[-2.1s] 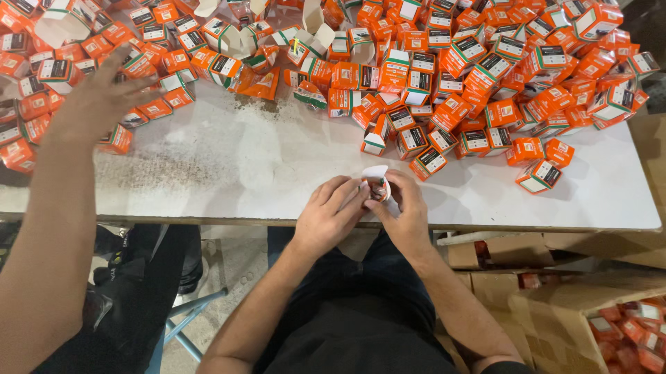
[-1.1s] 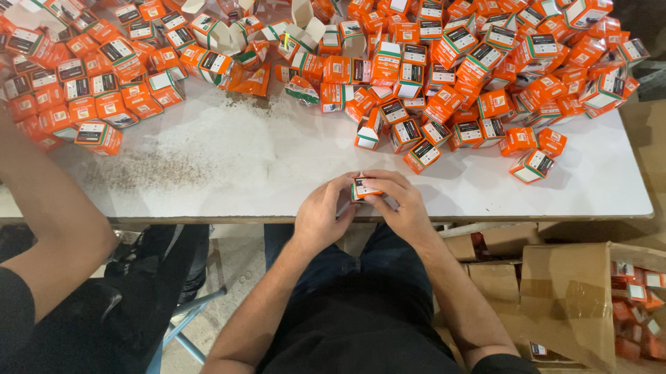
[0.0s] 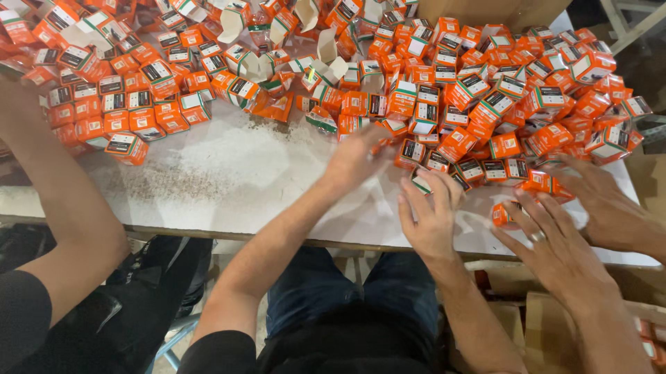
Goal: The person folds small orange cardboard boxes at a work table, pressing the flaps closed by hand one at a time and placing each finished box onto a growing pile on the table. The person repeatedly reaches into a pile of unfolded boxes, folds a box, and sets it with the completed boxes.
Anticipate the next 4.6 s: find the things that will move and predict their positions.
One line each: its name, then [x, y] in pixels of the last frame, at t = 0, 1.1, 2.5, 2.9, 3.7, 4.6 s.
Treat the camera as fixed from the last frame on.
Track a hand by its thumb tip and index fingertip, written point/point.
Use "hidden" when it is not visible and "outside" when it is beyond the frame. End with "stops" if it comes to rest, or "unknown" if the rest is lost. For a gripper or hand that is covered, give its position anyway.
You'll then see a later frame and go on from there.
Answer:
small orange cardboard box: [322, 119] [309, 82] [369, 213] [370, 212] [373, 217] [373, 221]
small orange plastic packet: [379, 146] [364, 217] hidden [366, 221] [365, 217] hidden
left hand: [383, 152]/[386, 136] [313, 88]/[309, 68] [369, 221]/[374, 178] [358, 229]/[365, 198] [364, 232]/[362, 206] [359, 232]/[355, 216]
right hand: [401, 195]/[404, 182] [364, 205]/[359, 189] [358, 219]/[379, 201] [371, 216]/[373, 201] [371, 225]/[374, 207] [377, 227]/[373, 206]

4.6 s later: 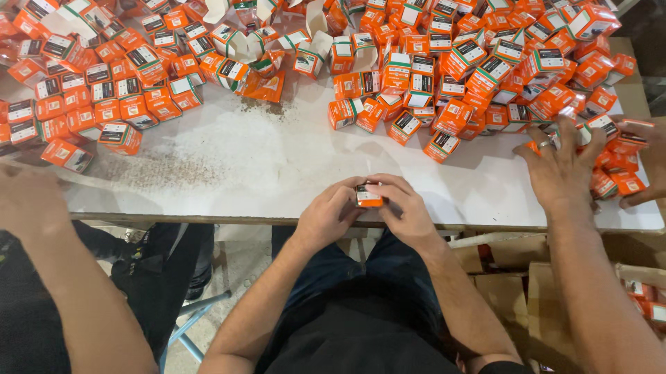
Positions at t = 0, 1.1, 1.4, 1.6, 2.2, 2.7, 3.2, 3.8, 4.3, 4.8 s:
small orange cardboard box: [368, 195] [437, 156] stops
small orange cardboard box: [342, 113] [338, 111] [272, 177] [273, 176] [303, 175] [338, 175] [363, 190] [363, 191] [363, 189] [366, 185]
small orange plastic packet: [265, 87] [265, 87] [254, 88] [257, 104] [352, 197] [372, 209] [389, 189] [389, 189] [388, 189] [373, 185]
left hand: [360, 211]/[354, 196] [339, 126]/[343, 115] [280, 189]/[269, 161] [279, 190]/[260, 162] [301, 188]/[289, 156] [339, 190]/[326, 159] [347, 204]/[360, 180] [365, 208]/[356, 186] [372, 205]/[371, 158] [372, 202]/[363, 179]
right hand: [377, 205]/[372, 185] [371, 150]/[376, 138] [256, 112]/[250, 92] [261, 107]/[255, 81] [354, 198]/[347, 181] [361, 206]/[369, 200] [373, 183]/[383, 173] [376, 182]/[377, 172] [376, 204]/[397, 181] [368, 198]/[375, 176]

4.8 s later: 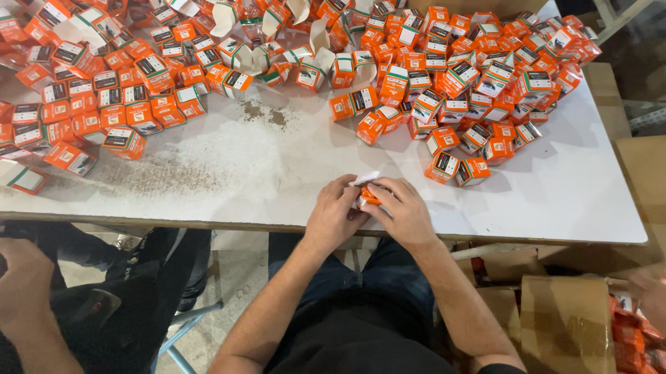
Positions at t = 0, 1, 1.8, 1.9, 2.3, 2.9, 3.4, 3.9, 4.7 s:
small orange cardboard box: [363, 195] [371, 195] [371, 200] [368, 200] [376, 190] [401, 160] stops
small orange cardboard box: hidden hidden hidden hidden hidden [312, 119] [306, 131] [308, 127] [351, 196]
small orange plastic packet: hidden hidden hidden hidden hidden hidden [277, 153] [375, 200] [369, 207]
small orange cardboard box: [310, 76] [310, 76] [310, 76] [310, 76] [310, 76] [306, 87] [260, 105] [224, 120] [224, 120]
left hand: [368, 213]/[360, 190] [365, 217]/[366, 200] [364, 220]/[358, 196] [365, 219]/[363, 202] [350, 202]/[357, 178] [323, 126]/[312, 93] [296, 153]/[284, 139] [321, 135]/[303, 105] [348, 212]/[344, 181]
right hand: [364, 209]/[372, 187] [376, 207]/[383, 185] [371, 211]/[371, 198] [371, 212]/[369, 200] [383, 206]/[381, 186] [388, 204]/[388, 196] [352, 215]/[364, 192] [366, 195]/[365, 188] [353, 203]/[360, 199]

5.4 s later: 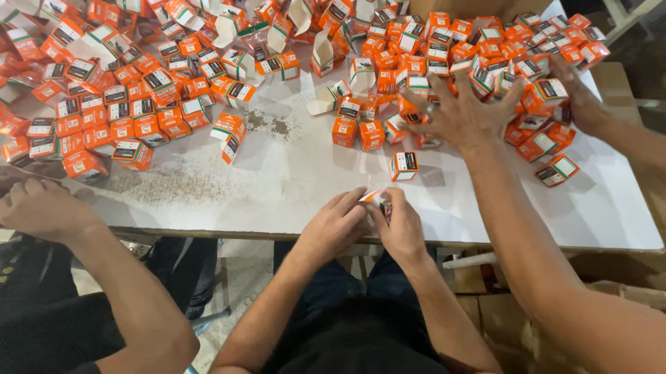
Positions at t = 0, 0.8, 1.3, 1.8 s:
small orange plastic packet: [383, 210] [380, 207] [366, 210] hidden
left hand: [366, 235]/[363, 210] [363, 225]/[365, 195] stops
right hand: [373, 206]/[385, 191] [367, 212]/[385, 192] [368, 215]/[367, 194] [367, 213]/[370, 192]

